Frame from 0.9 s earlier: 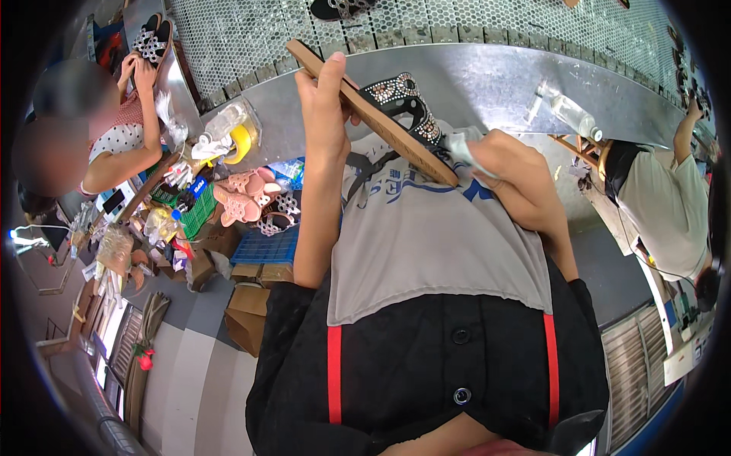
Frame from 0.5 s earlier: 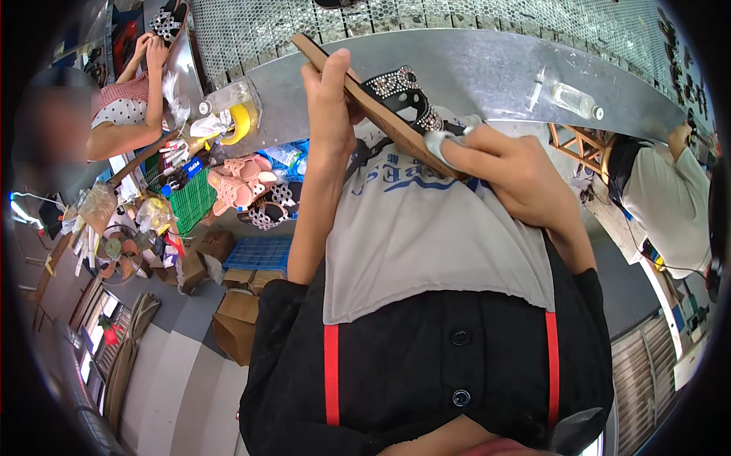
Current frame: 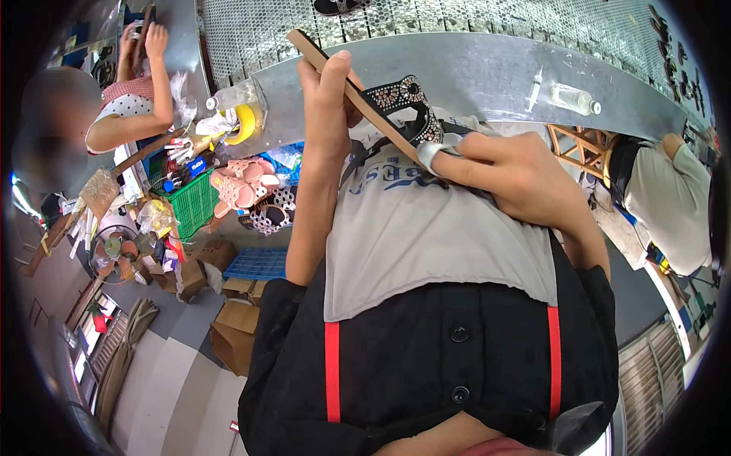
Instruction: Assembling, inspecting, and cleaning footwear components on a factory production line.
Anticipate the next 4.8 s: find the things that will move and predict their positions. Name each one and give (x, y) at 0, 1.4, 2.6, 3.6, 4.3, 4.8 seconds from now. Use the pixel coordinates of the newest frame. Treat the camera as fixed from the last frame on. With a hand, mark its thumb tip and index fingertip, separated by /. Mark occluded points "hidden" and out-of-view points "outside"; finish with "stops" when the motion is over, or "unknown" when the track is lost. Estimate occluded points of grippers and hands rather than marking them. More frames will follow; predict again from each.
black rhinestone sandal with tan sole: (375, 107) (360, 130) (368, 122) (396, 112) (430, 114) (438, 114)
small white cleaning cloth: (432, 156) (559, 181) (603, 124) (591, 106) (586, 130) (603, 105)
clear plastic bottle: (572, 99) (572, 99) (572, 99) (577, 98) (581, 104) (590, 97)
left hand: (345, 51)/(339, 63) (292, 81)/(317, 86) (326, 81)/(339, 78) (350, 52)/(361, 67) (388, 58)/(393, 72) (395, 58)/(395, 62)
right hand: (474, 172)/(432, 159) (592, 201)/(559, 182) (588, 108)/(604, 121) (585, 100)/(594, 105) (603, 125)/(599, 125) (598, 101)/(605, 105)

